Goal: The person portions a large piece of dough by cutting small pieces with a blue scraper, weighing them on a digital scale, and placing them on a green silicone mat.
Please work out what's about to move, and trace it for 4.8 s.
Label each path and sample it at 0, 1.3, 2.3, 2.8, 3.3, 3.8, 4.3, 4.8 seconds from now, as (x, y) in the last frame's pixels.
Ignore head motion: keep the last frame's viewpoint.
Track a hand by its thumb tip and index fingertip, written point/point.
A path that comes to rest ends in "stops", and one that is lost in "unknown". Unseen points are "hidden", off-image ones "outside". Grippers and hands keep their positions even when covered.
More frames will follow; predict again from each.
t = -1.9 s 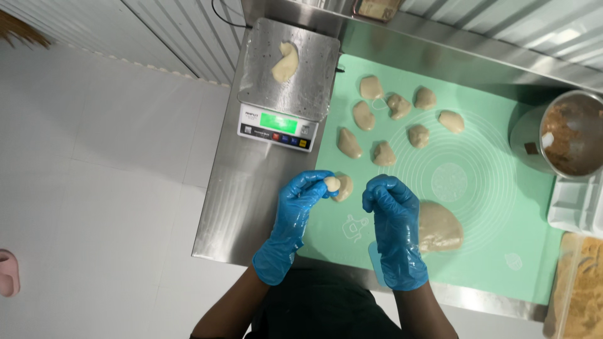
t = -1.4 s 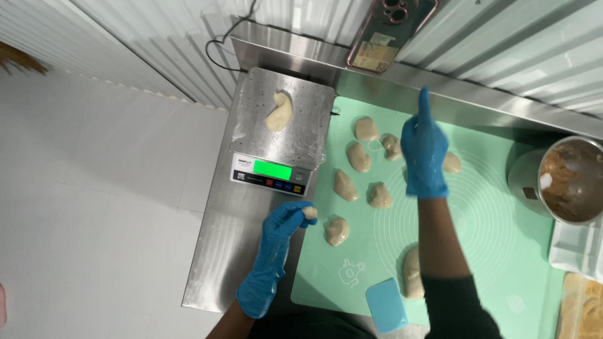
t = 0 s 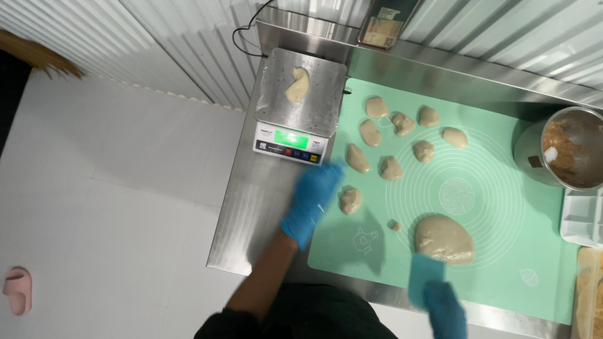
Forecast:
blue dough scraper: (426, 279) (494, 243) (440, 259) (409, 249) (404, 251) (434, 252) (470, 283) (476, 293)
small dough scrap: (397, 227) (386, 222) (388, 233) (390, 233) (392, 234) (393, 235) (417, 238) hidden
left hand: (339, 175)/(338, 177) (379, 224)/(383, 219) (390, 238)/(386, 226) (385, 238)/(380, 233) (300, 80)/(293, 79) (377, 238)/(387, 226) (420, 239)/(417, 235) (301, 101)/(311, 65)
right hand: (424, 286)/(428, 283) (497, 255)/(524, 236) (437, 264)/(450, 240) (408, 256)/(415, 235) (406, 258)/(414, 236) (433, 259)/(448, 240) (465, 287)/(489, 270) (470, 297)/(492, 280)

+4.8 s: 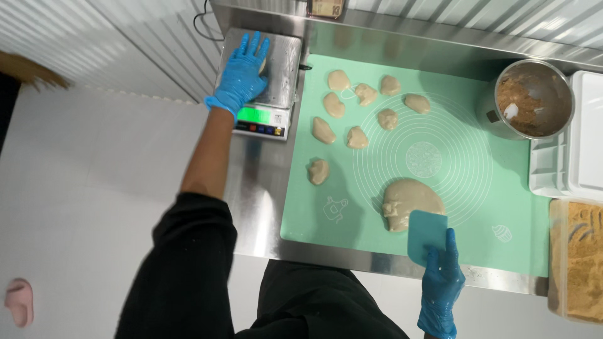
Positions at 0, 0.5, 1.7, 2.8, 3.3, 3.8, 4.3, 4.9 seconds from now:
blue dough scraper: (427, 237) (425, 245) (398, 191) (408, 209) (427, 205) (302, 89) (268, 70) (362, 116)
dough portion: (262, 65) (285, 77) (420, 139) stops
dough portion: hidden hidden (384, 200) (263, 67) (263, 67) (263, 67) (258, 78) (264, 70)
left hand: (261, 79)/(266, 42) (284, 85)/(277, 74) (384, 200)/(383, 195) (258, 95)/(245, 81) (302, 162)/(302, 161) (237, 92)/(232, 81) (265, 84)/(256, 75) (278, 152)/(280, 141)
right hand: (432, 249)/(451, 230) (430, 257)/(452, 240) (403, 187)/(400, 168) (408, 214)/(437, 196) (417, 224)/(444, 204) (313, 108)/(319, 77) (287, 83)/(276, 54) (368, 135)/(386, 104)

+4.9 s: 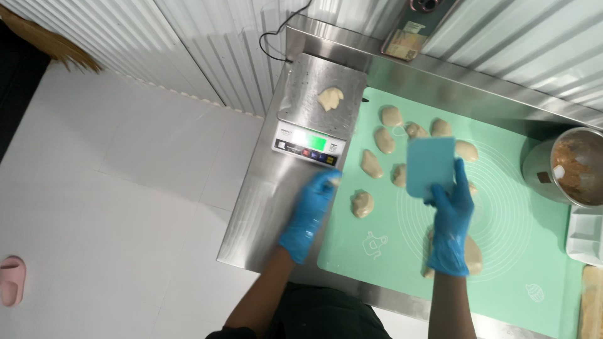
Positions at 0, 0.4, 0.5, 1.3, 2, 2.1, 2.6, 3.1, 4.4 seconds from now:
blue dough scraper: (431, 168) (530, 269) (532, 275) (458, 224) (332, 105) (334, 109) (490, 204) (521, 246) (339, 106)
dough portion: (330, 99) (330, 99) (330, 99) (330, 99) (317, 108) (320, 107) (331, 100) (331, 100) (322, 110)
left hand: (333, 186)/(338, 176) (451, 259)/(451, 256) (449, 258)/(449, 256) (321, 124)/(306, 108) (317, 115)/(313, 111) (305, 120)/(300, 116) (424, 242)/(420, 238) (416, 261)/(428, 251) (321, 112)/(314, 112)
right hand: (435, 188)/(459, 160) (528, 291)/(561, 273) (531, 298)/(564, 280) (464, 244)/(482, 221) (350, 121)/(343, 93) (350, 123)/(343, 95) (495, 227)/(521, 202) (525, 270)/(553, 250) (358, 122)/(351, 95)

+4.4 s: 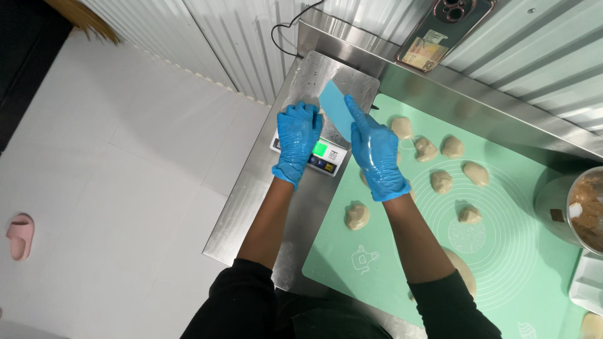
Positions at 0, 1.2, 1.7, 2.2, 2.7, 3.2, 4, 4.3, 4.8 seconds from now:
blue dough scraper: (336, 109) (520, 294) (501, 285) (535, 292) (452, 255) (430, 292) (444, 277) (482, 299) (501, 318)
dough portion: (321, 111) (338, 105) (332, 110) (405, 221) (407, 231) stops
dough portion: hidden hidden hidden hidden hidden (418, 291) (370, 180) (338, 102) (338, 102)
left hand: (320, 113)/(313, 112) (346, 148)/(368, 136) (325, 113)/(329, 103) (397, 216)/(396, 205) (429, 256)/(428, 251) (415, 286)/(424, 271) (372, 190)/(374, 173) (351, 122)/(361, 113) (427, 297)/(425, 286)
right hand: (354, 128)/(349, 99) (521, 320)/(552, 303) (504, 310)/(533, 291) (532, 324)/(569, 308) (466, 268)/(471, 241) (434, 306)/(446, 281) (448, 292)/(474, 272) (481, 312)/(519, 296) (498, 334)/(540, 319)

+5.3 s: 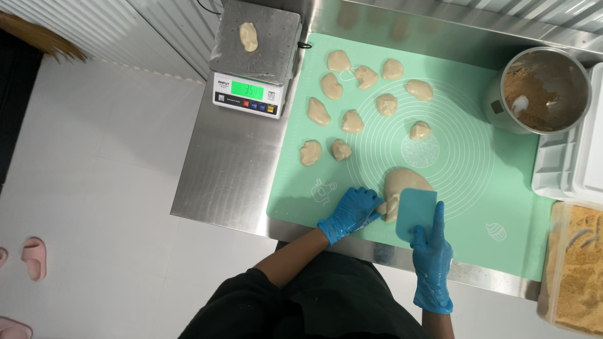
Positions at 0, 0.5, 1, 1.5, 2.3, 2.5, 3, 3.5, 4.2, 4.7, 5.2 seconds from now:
blue dough scraper: (416, 215) (412, 207) (413, 210) (396, 204) (394, 203) (395, 205) (402, 208) (424, 203) (394, 175) (332, 124) (414, 154)
dough portion: (249, 37) (249, 37) (277, 94) (303, 189) stops
dough portion: hidden hidden hidden hidden (378, 205) (378, 208) (351, 169) (256, 44) stops
left hand: (378, 213)/(373, 204) (277, 90)/(268, 65) (275, 103)/(274, 90) (358, 210)/(359, 197) (375, 214)/(373, 199) (376, 217)/(377, 194) (351, 175)/(351, 162) (250, 53)/(241, 43) (220, 118)/(218, 117) (228, 34)/(237, 20) (322, 139)/(326, 147)
right hand: (418, 228)/(442, 203) (413, 222)/(438, 196) (416, 225)/(438, 200) (419, 218)/(404, 193) (420, 216)/(402, 192) (412, 220)/(405, 195) (404, 221)/(429, 196) (426, 217)/(456, 193) (396, 191)/(411, 174) (333, 140)/(353, 114) (403, 173)/(443, 152)

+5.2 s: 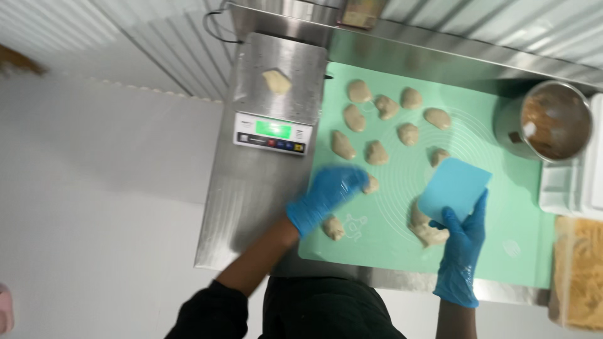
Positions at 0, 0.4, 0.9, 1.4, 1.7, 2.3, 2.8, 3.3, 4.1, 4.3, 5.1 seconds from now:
blue dough scraper: (454, 190) (538, 263) (524, 256) (504, 235) (499, 230) (513, 247) (444, 223) (427, 218) (429, 224) (433, 228) (476, 232)
dough portion: (277, 81) (277, 81) (277, 81) (277, 81) (277, 81) (310, 113) (349, 171) (385, 226) stops
dough portion: hidden hidden hidden hidden hidden hidden hidden hidden (415, 233) (413, 227) (285, 79)
left hand: (361, 180)/(363, 186) (414, 239)/(413, 228) (357, 164)/(357, 159) (256, 102)/(263, 83) (255, 76)/(249, 58) (304, 117)/(306, 103) (402, 219)/(403, 210) (415, 218)/(415, 213) (413, 243)/(411, 223) (416, 235)/(413, 212) (233, 152)/(232, 148)
right hand: (446, 211)/(483, 188) (522, 283)/(576, 268) (512, 277)/(557, 263) (495, 257)/(538, 238) (492, 251)/(533, 232) (505, 266)/(548, 251) (454, 239)/(466, 211) (435, 236)/(439, 209) (437, 241)/(447, 213) (432, 241)/(455, 219) (473, 251)/(507, 231)

